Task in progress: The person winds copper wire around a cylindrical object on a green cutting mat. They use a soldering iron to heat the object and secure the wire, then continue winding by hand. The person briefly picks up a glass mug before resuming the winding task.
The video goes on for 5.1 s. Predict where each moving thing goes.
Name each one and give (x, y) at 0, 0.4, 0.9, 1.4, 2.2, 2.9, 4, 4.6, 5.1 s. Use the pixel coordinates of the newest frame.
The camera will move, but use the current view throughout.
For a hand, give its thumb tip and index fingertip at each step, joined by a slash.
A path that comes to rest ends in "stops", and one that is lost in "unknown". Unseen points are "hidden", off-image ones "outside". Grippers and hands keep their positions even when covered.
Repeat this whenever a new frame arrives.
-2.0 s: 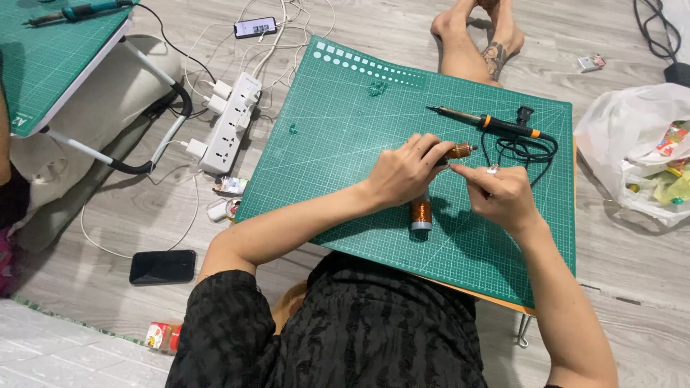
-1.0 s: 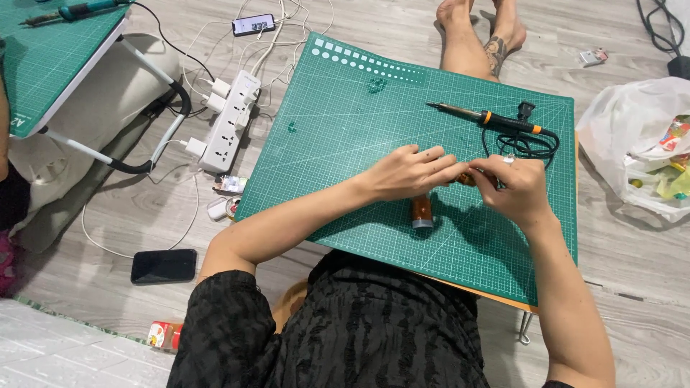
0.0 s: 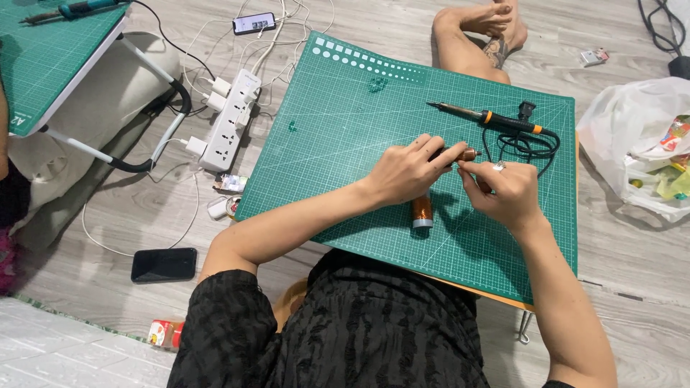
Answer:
copper-wound cylindrical motor armature: (457, 155) (456, 148) (453, 147) (453, 149) (466, 181) (452, 159) (457, 155) (459, 169) (447, 161)
left hand: (451, 161)/(463, 140) (449, 158)/(458, 136) (446, 155)/(451, 135) (446, 159)/(452, 138) (454, 183)/(465, 170) (446, 170)/(453, 153) (449, 166)/(460, 147) (451, 175)/(465, 159) (445, 166)/(455, 150)
right hand: (464, 165)/(463, 167) (470, 161)/(458, 159) (466, 165)/(452, 155) (473, 163)/(456, 162) (468, 168)/(466, 171) (462, 165)/(458, 167) (466, 165)/(459, 159) (478, 152)/(473, 154) (460, 154)/(465, 162)

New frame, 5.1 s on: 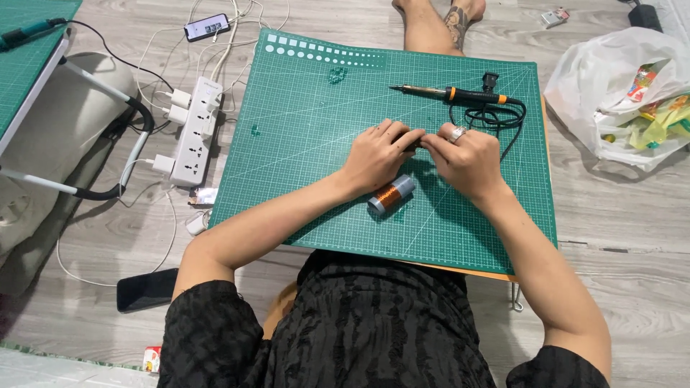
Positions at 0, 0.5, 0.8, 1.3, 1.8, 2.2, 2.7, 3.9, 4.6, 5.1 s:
copper-wound cylindrical motor armature: (416, 143) (411, 127) (422, 139) (433, 159) (418, 155) (413, 134) (389, 112) (287, 55) (312, 64) (342, 77)
left hand: (415, 149)/(421, 131) (407, 137)/(413, 118) (415, 147)/(425, 129) (427, 163)/(439, 148) (421, 161)/(431, 136) (413, 145)/(417, 127) (391, 114)/(395, 106) (293, 50)/(292, 59) (320, 62)/(315, 72) (348, 77)/(344, 84)
right hand: (425, 135)/(432, 142) (425, 141)/(423, 147) (443, 136)/(435, 140) (444, 130)/(450, 134) (424, 144)/(430, 147) (429, 139)/(426, 141) (432, 136)/(425, 125) (460, 121)/(450, 111) (486, 117)/(480, 110) (446, 123)/(474, 82)

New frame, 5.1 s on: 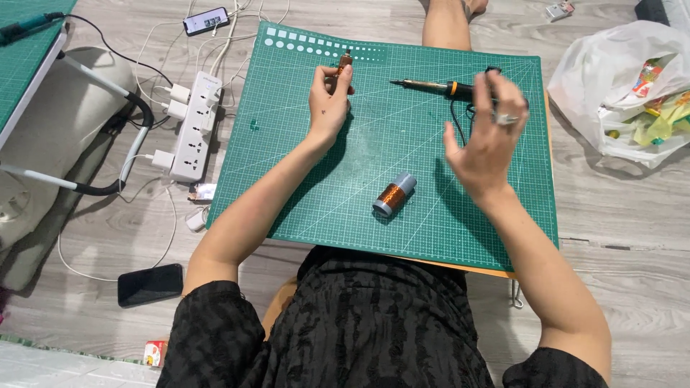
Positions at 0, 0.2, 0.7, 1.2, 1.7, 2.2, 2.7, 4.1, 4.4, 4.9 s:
copper-wound cylindrical motor armature: (342, 70) (325, 64) (354, 78) (388, 107) (400, 116) (396, 112) (419, 162) (422, 159) (420, 157) (410, 142)
left hand: (348, 69)/(344, 77) (331, 63)/(329, 73) (363, 74)/(357, 82) (401, 109)/(392, 104) (414, 122)/(403, 110) (410, 118)/(402, 106) (421, 174)/(426, 154) (423, 167)/(430, 146) (418, 168)/(423, 145) (412, 143)/(415, 129)
right hand: (448, 117)/(477, 74) (416, 137)/(411, 117) (403, 147)/(391, 137) (417, 132)/(417, 109) (423, 131)/(409, 123) (429, 134)/(415, 131) (436, 129)/(443, 132) (432, 134)/(432, 136) (433, 130)/(434, 132) (422, 137)/(425, 142)

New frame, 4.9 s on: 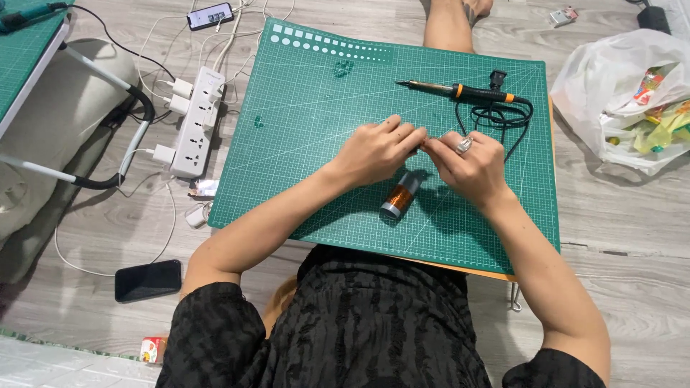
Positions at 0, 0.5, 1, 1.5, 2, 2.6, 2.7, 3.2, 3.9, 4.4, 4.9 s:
copper-wound cylindrical motor armature: (415, 144) (412, 119) (419, 136) (412, 120) (418, 144) (420, 131) (415, 123) (408, 121) (421, 158) (415, 161) (414, 171)
left hand: (416, 145)/(420, 131) (407, 129)/(409, 108) (417, 144)/(421, 121) (408, 122)/(406, 114) (418, 158)/(419, 135) (414, 134)/(411, 120) (413, 128)/(406, 113) (403, 131)/(406, 114) (425, 168)/(431, 154) (415, 165)/(420, 141) (415, 171)/(418, 157)
right hand: (428, 139)/(430, 145) (422, 142)/(415, 140) (433, 138)/(422, 138) (427, 146)/(418, 147) (432, 149)/(422, 148) (426, 141)/(430, 146) (425, 142)/(427, 147) (431, 145)/(421, 139) (429, 153)/(430, 152) (427, 145)/(440, 148) (427, 145)/(434, 140)

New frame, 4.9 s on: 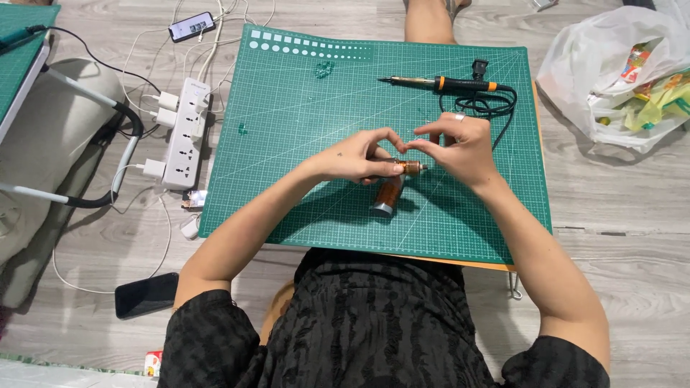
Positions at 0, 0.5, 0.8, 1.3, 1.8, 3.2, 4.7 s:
copper-wound cylindrical motor armature: (399, 167) (400, 167) (394, 150) (375, 114) (392, 122) (405, 169) (401, 149)
left hand: (400, 167)/(402, 153) (405, 176)/(408, 161) (399, 159)/(398, 141) (383, 116)/(377, 108) (393, 122)/(390, 111) (409, 181)/(409, 161) (407, 155)/(406, 123)
right hand: (410, 141)/(416, 135) (421, 130)/(424, 127) (421, 124)/(423, 125) (408, 145)/(394, 141) (417, 142)/(400, 143) (419, 136)/(418, 140) (432, 150)/(404, 145)

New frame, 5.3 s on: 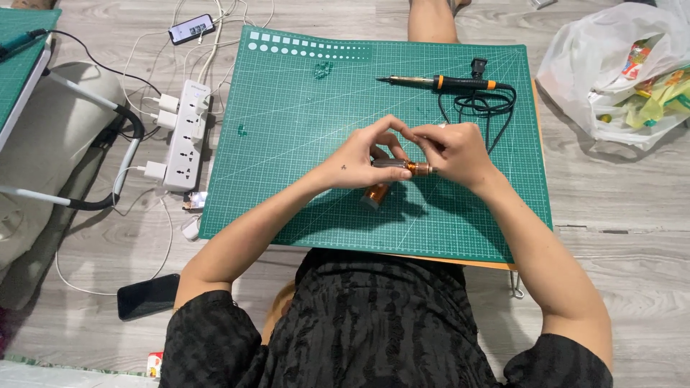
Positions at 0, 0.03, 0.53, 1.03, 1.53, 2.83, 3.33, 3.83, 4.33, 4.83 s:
copper-wound cylindrical motor armature: (403, 166) (403, 168) (408, 177) (404, 164) (402, 159) (382, 121) (400, 161) (399, 164) (388, 134) (395, 133)
left hand: (409, 172)/(412, 136) (410, 174)/(413, 137) (410, 182)/(414, 134) (409, 173)/(408, 155) (409, 169)/(406, 150) (390, 127)/(386, 117) (406, 171)/(410, 154) (405, 175)/(408, 145) (401, 142)/(397, 128) (399, 139)/(397, 123)
right hand: (418, 134)/(410, 137) (418, 132)/(412, 136) (410, 136)/(426, 142) (415, 129)/(435, 139) (414, 128)/(437, 140) (413, 133)/(403, 136) (425, 146)/(402, 143) (412, 145)/(405, 140) (410, 135)/(404, 139) (414, 139)/(406, 140)

